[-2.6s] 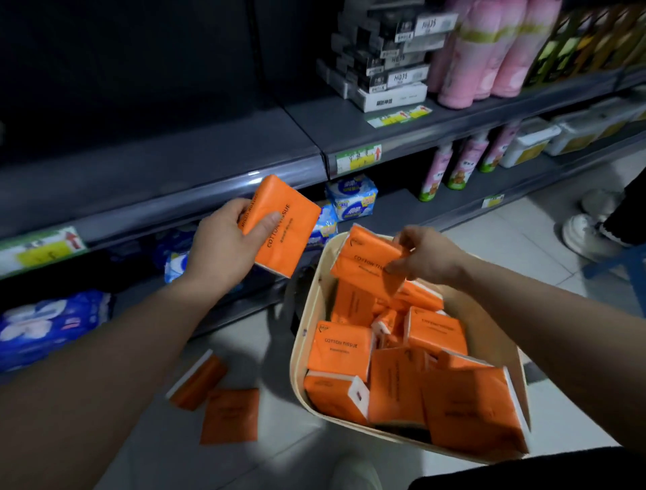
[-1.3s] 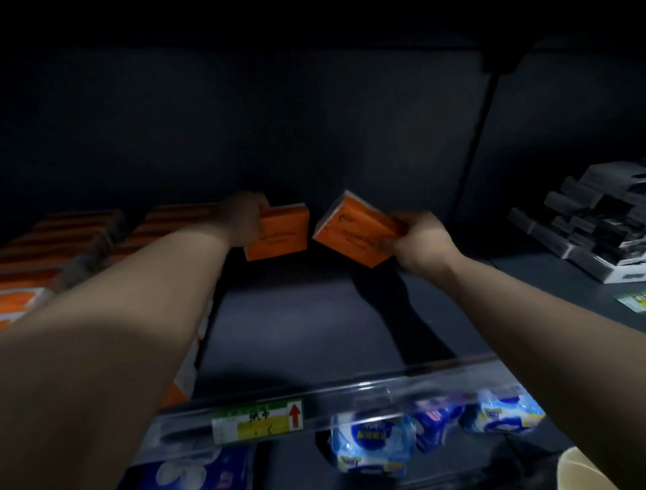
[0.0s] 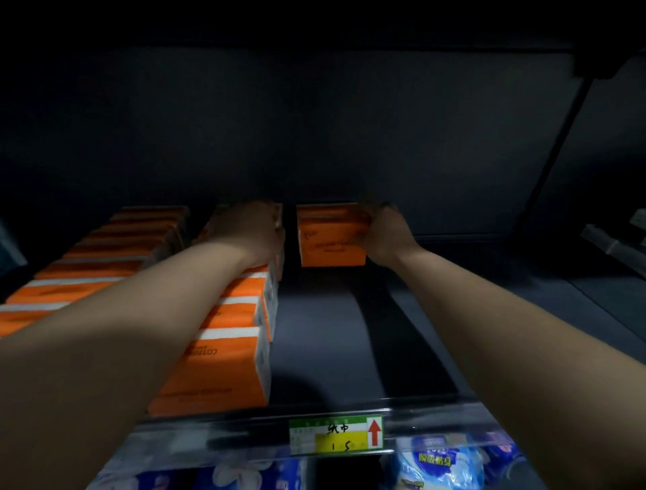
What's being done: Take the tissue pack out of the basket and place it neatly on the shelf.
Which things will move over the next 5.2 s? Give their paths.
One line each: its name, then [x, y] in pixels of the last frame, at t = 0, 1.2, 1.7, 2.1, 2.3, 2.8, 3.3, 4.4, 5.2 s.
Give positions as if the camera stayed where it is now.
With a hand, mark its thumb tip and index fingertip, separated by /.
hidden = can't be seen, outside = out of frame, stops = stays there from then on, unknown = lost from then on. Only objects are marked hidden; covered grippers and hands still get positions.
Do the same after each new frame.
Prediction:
orange tissue pack: [332, 242] [327, 226] stops
orange tissue pack: outside outside outside outside outside outside outside [373, 276] [346, 258]
orange tissue pack: hidden hidden hidden hidden hidden hidden outside [508, 282] [437, 258]
left hand: [283, 227]/[275, 213] outside/[639, 431] outside outside outside outside outside [347, 257]/[328, 222] [312, 240]/[318, 219]
right hand: [368, 228]/[359, 202] outside outside outside outside outside outside [529, 269]/[529, 266] [456, 260]/[462, 244]

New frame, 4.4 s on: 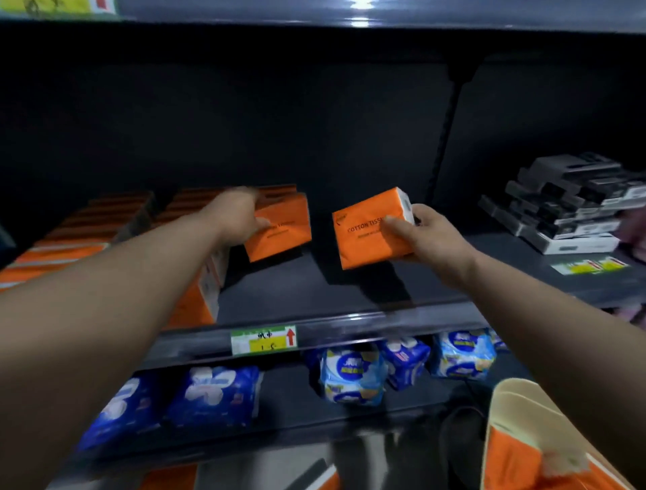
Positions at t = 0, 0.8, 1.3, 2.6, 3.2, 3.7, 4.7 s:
orange tissue pack: [279, 227] [274, 223] [268, 209] stops
orange tissue pack: [371, 228] [344, 221] [297, 232] [274, 225] stops
orange tissue pack: hidden hidden hidden outside outside outside [572, 463]
left hand: [271, 220]/[259, 196] [255, 213]/[260, 197] [236, 204]/[233, 198] [349, 282]/[338, 265] [568, 481]/[546, 444] outside/[591, 486] outside/[576, 446]
right hand: [383, 219]/[390, 218] [355, 220]/[363, 210] [313, 234]/[317, 218] [440, 307]/[445, 260] outside outside outside

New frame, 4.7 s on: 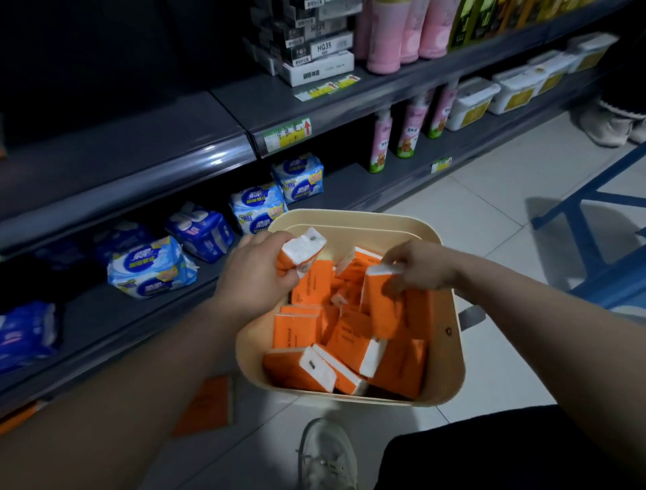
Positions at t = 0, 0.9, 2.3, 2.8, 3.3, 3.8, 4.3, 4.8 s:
orange tissue pack: [300, 253] outside outside outside outside outside stops
orange tissue pack: [385, 300] [119, 187] [89, 190] [52, 128] [31, 120] outside outside outside
left hand: [298, 269]/[295, 239] outside outside outside outside outside outside outside
right hand: [384, 291]/[379, 264] [109, 147]/[136, 135] [61, 174]/[83, 163] [6, 130]/[50, 104] outside/[21, 88] outside outside outside

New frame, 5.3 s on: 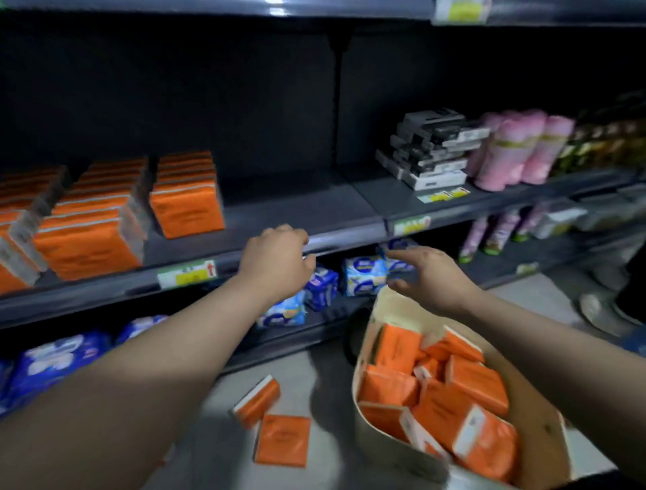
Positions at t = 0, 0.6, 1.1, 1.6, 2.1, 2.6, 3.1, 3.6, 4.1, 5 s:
orange tissue pack: [389, 421] [389, 421] [410, 414] [392, 336] [350, 327] [261, 272] [185, 215] [190, 215] [176, 209] [176, 209]
orange tissue pack: [449, 416] [449, 416] [449, 416] [449, 421] [438, 382] [372, 258] [302, 208] [278, 204] [234, 215] [193, 233]
left hand: [313, 252]/[305, 241] [410, 412]/[414, 382] [407, 405]/[408, 403] [382, 331]/[385, 304] [347, 302]/[333, 288] [253, 258]/[238, 227] [188, 212]/[191, 189] [196, 211]/[200, 188] [142, 203]/[129, 187] [110, 226]/[104, 217]
right hand: [389, 282]/[386, 252] [476, 376]/[470, 350] [467, 389]/[463, 369] [448, 418]/[456, 397] [438, 380]/[443, 356] [381, 254]/[389, 236] [308, 200]/[317, 184] [281, 196]/[290, 177] [239, 214]/[232, 194] [197, 226]/[199, 186]

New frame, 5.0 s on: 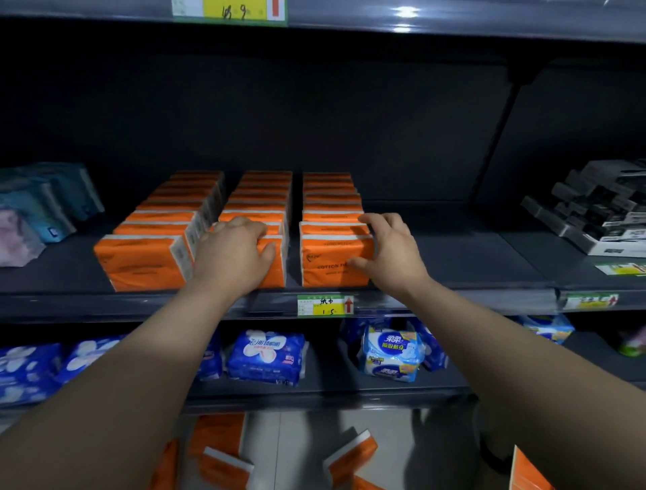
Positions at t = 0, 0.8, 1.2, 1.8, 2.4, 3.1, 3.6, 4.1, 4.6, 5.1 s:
orange tissue pack: outside outside outside outside [601, 480] [565, 405] [485, 289] [420, 196] [393, 194] [385, 191]
orange tissue pack: outside outside outside outside outside outside [590, 304] [495, 203] [458, 195] [444, 194]
left hand: [273, 243]/[264, 231] [524, 354]/[506, 325] [606, 465]/[593, 433] outside/[529, 489] [600, 461]/[585, 425] [551, 383]/[526, 364] [472, 284]/[460, 271] [411, 194]/[394, 170] [378, 191]/[382, 179] [366, 178]/[366, 170]
right hand: [350, 257]/[359, 214] outside/[636, 369] outside outside outside outside [591, 310]/[594, 298] [501, 207]/[508, 196] [466, 203]/[477, 189] [451, 201]/[457, 181]

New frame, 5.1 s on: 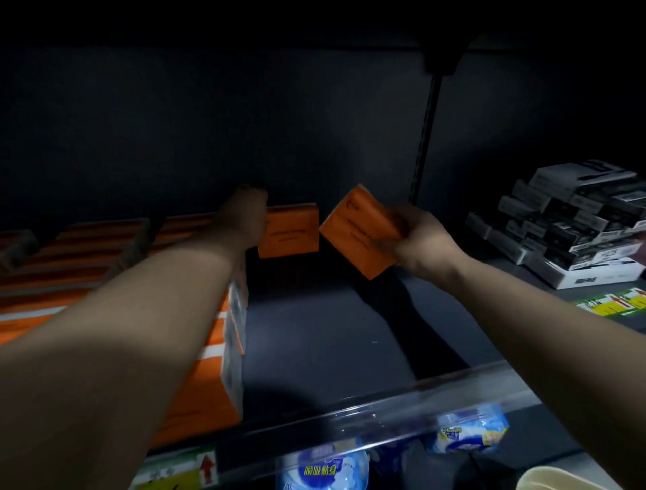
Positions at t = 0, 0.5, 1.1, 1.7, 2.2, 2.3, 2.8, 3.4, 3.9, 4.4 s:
orange tissue pack: [289, 230] [283, 214] stops
orange tissue pack: [362, 231] [298, 246] [288, 245] stops
left hand: [258, 217]/[260, 204] [238, 227]/[224, 230] [236, 229]/[225, 234] [384, 338]/[357, 301] outside outside outside outside outside outside/[520, 450]
right hand: [373, 242]/[379, 211] [321, 233]/[311, 209] [319, 237]/[310, 198] [497, 369]/[476, 292] outside outside outside outside outside outside

